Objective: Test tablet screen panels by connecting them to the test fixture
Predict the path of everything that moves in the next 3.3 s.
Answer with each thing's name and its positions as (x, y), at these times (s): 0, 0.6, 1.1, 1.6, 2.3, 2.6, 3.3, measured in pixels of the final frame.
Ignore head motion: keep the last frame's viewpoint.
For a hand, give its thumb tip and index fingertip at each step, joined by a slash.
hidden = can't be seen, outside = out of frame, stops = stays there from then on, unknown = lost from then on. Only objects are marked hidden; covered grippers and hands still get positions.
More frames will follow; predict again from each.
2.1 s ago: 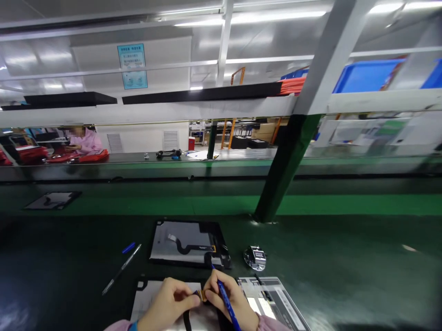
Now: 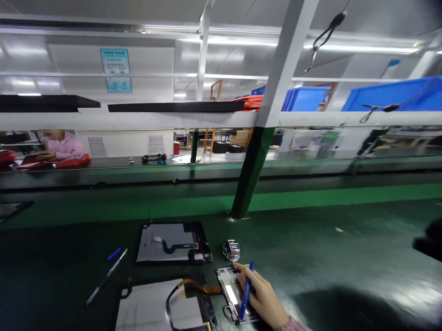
tablet screen panel: (166, 308) (164, 294) (162, 280) (160, 267) stops
blue pen: (247, 291) (241, 287) (214, 286) (204, 288) (204, 287) (208, 288) (207, 290)
right hand: (241, 276)/(235, 270) (234, 271)/(235, 276) (197, 267)/(211, 277) (192, 277)/(202, 278) (190, 285)/(201, 281) (194, 273)/(203, 280) (195, 283)/(204, 284)

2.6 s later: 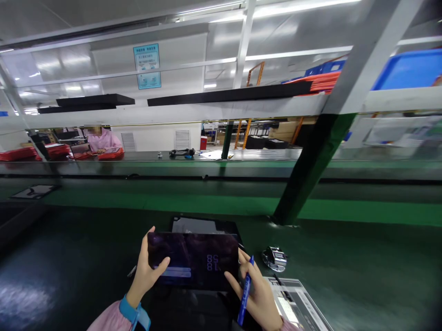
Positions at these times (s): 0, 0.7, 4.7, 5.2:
tablet screen panel: (193, 261) (192, 261) hidden (226, 245)
blue pen: (246, 291) (243, 292) (341, 260) (351, 251)
clear protective film: hidden hidden (238, 192) (252, 178)
right hand: (229, 272)/(240, 281) (228, 282)/(241, 286) (298, 218)/(331, 236) (306, 220)/(341, 233)

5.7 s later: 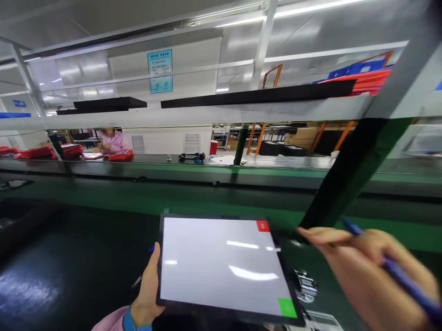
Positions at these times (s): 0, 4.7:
tablet screen panel: (224, 267) outside
blue pen: (394, 270) outside
left hand: (163, 242)/(184, 241) (146, 328)/outside
right hand: (323, 245)/(347, 263) outside

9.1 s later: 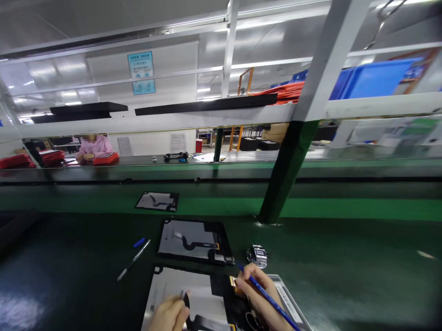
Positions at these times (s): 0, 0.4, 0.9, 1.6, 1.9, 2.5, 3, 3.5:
blue pen: (271, 300) (261, 300) (260, 303) (259, 303) (260, 303) (262, 305) (257, 306) (258, 309)
orange flex test cable: (235, 283) (230, 290) (229, 294) (228, 292) (228, 292) (230, 293) (230, 296) (230, 299)
left hand: (185, 306)/(193, 298) (213, 282)/(226, 298) (216, 283)/(215, 305) (218, 287)/(216, 308) (218, 288)/(215, 308) (221, 291)/(217, 311) (221, 296)/(220, 314) (220, 301)/(217, 317)
right hand: (235, 280)/(242, 279) (232, 282)/(240, 287) (230, 288)/(240, 293) (230, 285)/(238, 291) (229, 286)/(239, 293) (232, 290)/(241, 296) (228, 292)/(237, 297) (227, 300)/(238, 302)

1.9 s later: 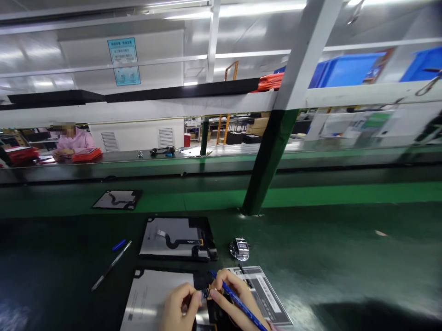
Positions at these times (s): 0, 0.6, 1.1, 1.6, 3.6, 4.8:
tablet screen panel: (168, 302) (168, 302) (168, 302) (168, 302) (166, 293) (174, 275)
blue pen: (239, 302) (241, 303) (237, 304) (237, 307) (254, 301) (226, 303)
left hand: (199, 288)/(196, 310) (202, 292)/(198, 312) (202, 296)/(201, 315) (201, 302)/(199, 318) (138, 293)/(139, 275) (145, 279)/(129, 254)
right hand: (209, 286)/(219, 292) (212, 290)/(222, 294) (208, 292)/(217, 296) (208, 300)/(218, 301) (234, 272)/(241, 276) (204, 292)/(217, 285)

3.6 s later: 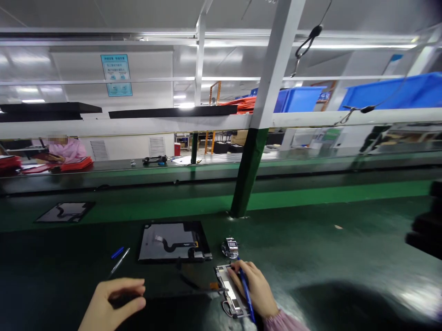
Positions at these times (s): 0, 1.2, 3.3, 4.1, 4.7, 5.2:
tablet screen panel: (169, 292) (170, 279) hidden hidden (166, 260) (180, 255)
blue pen: (247, 294) (223, 296) hidden (217, 246) (237, 248) (233, 246)
clear protective film: hidden hidden hidden (158, 250) (167, 250) (172, 238)
left hand: (144, 293)/(144, 277) (147, 284)/(128, 262) unknown
right hand: (228, 269)/(235, 273) (204, 289)/(215, 281) unknown

